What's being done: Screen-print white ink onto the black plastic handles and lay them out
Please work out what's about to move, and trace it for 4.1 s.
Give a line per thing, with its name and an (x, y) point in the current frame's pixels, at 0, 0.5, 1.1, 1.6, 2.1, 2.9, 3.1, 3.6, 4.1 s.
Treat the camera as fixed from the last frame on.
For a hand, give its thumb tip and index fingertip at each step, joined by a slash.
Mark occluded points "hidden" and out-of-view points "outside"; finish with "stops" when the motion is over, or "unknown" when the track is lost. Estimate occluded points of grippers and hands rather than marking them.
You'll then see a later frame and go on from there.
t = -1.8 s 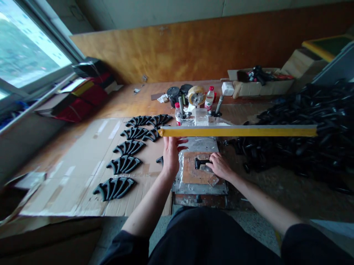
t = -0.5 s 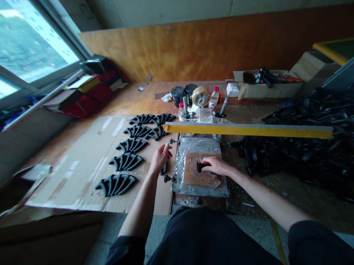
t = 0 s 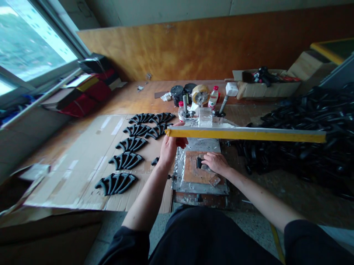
aluminium screen-printing frame with yellow tape: (232, 133) (212, 166) (209, 164) (210, 164) (232, 135) (230, 126) (230, 126) (230, 126) (216, 162)
ink-covered squeegee: (205, 117) (205, 117) (210, 166) (203, 150) (204, 115) stops
black plastic handle: (201, 163) hidden hidden hidden (206, 163) (149, 172) (150, 171) (153, 166) (153, 166)
black plastic handle: hidden hidden hidden hidden hidden hidden (252, 150) (203, 160) hidden
left hand: (175, 127)/(185, 127) (183, 165)/(184, 159) (186, 168)/(184, 162) (186, 167)/(183, 161) (172, 128)/(182, 128) (155, 169)/(158, 176) unknown
right hand: (202, 162)/(205, 163) (233, 137)/(232, 133) (212, 167)/(209, 171) (203, 155)/(197, 148) (221, 150)/(223, 151) (250, 151)/(252, 150) (250, 152)/(255, 146) (210, 163)/(202, 162) (233, 146)/(229, 142)

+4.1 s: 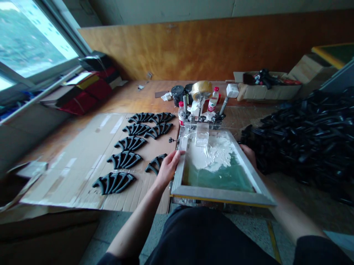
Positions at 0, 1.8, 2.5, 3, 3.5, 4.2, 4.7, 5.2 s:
aluminium screen-printing frame with yellow tape: (215, 163) (235, 124) (235, 129) (235, 129) (218, 158) (209, 164) (210, 165) (234, 138)
ink-covered squeegee: (202, 135) (202, 135) (202, 135) (202, 135) (202, 135) (208, 171) (203, 153) (204, 117)
black plastic handle: hidden (202, 163) (149, 171) (148, 173) stops
black plastic handle: hidden hidden (240, 148) (206, 160) hidden hidden hidden (204, 164)
left hand: (180, 152)/(185, 151) (171, 126)/(182, 126) (155, 169)/(160, 175) unknown
right hand: (232, 147)/(228, 143) (227, 144)/(228, 145) (238, 153)/(241, 148) (215, 159)/(207, 156) unknown

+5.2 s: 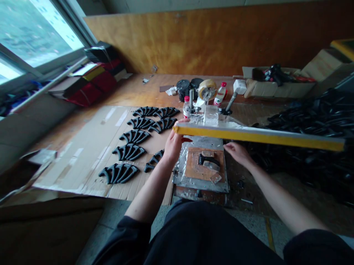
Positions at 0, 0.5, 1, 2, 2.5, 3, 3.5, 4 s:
aluminium screen-printing frame with yellow tape: (241, 135) (232, 125) stops
black plastic handle: (168, 155) (168, 155) (167, 151) (174, 136) stops
black plastic handle: (163, 157) (163, 157) (162, 155) (169, 137) stops
black plastic handle: (157, 160) (157, 160) (156, 159) (164, 138) stops
black plastic handle: (152, 167) (152, 167) (151, 165) (158, 140) stops
black plastic handle: (208, 160) (171, 167) (149, 173) (152, 143) stops
left hand: (178, 122)/(189, 124) (177, 165)/(184, 170) (153, 169)/(160, 177) (157, 146)/(157, 151) (162, 158)/(160, 160) (175, 155)/(172, 156) (180, 155)/(177, 157) (181, 152)/(178, 154)
right hand: (219, 152)/(222, 153) (181, 168)/(182, 169) (162, 162)/(167, 159) (167, 146)/(167, 143) (258, 154)/(255, 152) (276, 155)/(279, 155) (254, 159)/(253, 156) (244, 160)/(240, 158)

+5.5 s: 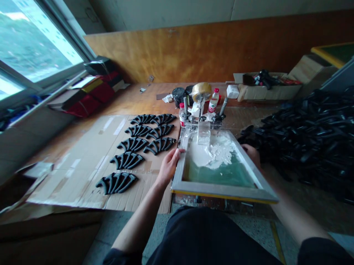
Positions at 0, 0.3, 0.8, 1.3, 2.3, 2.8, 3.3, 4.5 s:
aluminium screen-printing frame with yellow tape: (216, 162) (210, 165) (209, 165) (211, 166) (228, 126) (228, 126) (214, 165) (209, 164)
ink-covered squeegee: (204, 134) (203, 143) (208, 165) (204, 141) (206, 114) (206, 114) (206, 114) (200, 169)
black plastic handle: hidden hidden hidden hidden (166, 157) (162, 168) stops
black plastic handle: hidden hidden hidden hidden (230, 164) (210, 161) hidden hidden
left hand: (181, 151)/(185, 152) (186, 166)/(184, 159) (185, 165)/(184, 160) (184, 162)/(183, 156) (175, 159)/(176, 167) (170, 143)/(172, 147) (182, 156)/(185, 156) (185, 166)/(184, 163)
right hand: (238, 146)/(232, 146) (204, 147)/(204, 140) (210, 167)/(206, 169) (205, 147)/(203, 136) (229, 170)/(224, 164) (214, 160)/(211, 158) unknown

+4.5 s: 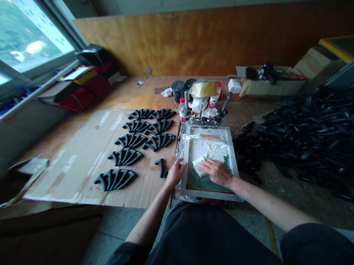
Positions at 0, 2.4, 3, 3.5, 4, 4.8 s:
aluminium screen-printing frame with yellow tape: (209, 160) (214, 162) (210, 162) (211, 162) (239, 126) (234, 123)
ink-covered squeegee: (201, 166) (204, 136) (209, 170) (205, 148) (207, 111) (207, 111)
black plastic handle: hidden hidden hidden hidden (206, 161) (146, 175)
left hand: (185, 163)/(184, 159) (183, 158)/(185, 155) (186, 165)/(184, 160) (186, 164)/(183, 157) (173, 127)/(181, 124) (153, 172)/(155, 180)
right hand: (208, 168)/(200, 168) (238, 142)/(234, 139) (211, 167)/(208, 170) (204, 153)/(199, 146) (221, 149)/(224, 151) (261, 173)/(259, 167)

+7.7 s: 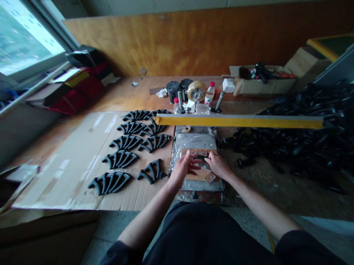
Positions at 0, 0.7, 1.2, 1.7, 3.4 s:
aluminium screen-printing frame with yellow tape: (227, 121) (227, 121) (232, 121) (210, 159) (229, 134)
black plastic handle: (201, 158) (140, 181) (135, 182) stops
black plastic handle: (246, 162) (238, 156) (197, 160) hidden (198, 160)
left hand: (189, 150)/(195, 152) (148, 177)/(149, 189) (165, 120)/(177, 123) (177, 156)/(181, 153) (164, 128)/(176, 126)
right hand: (205, 161)/(206, 162) (237, 162)/(236, 159) (199, 159)/(201, 159) unknown

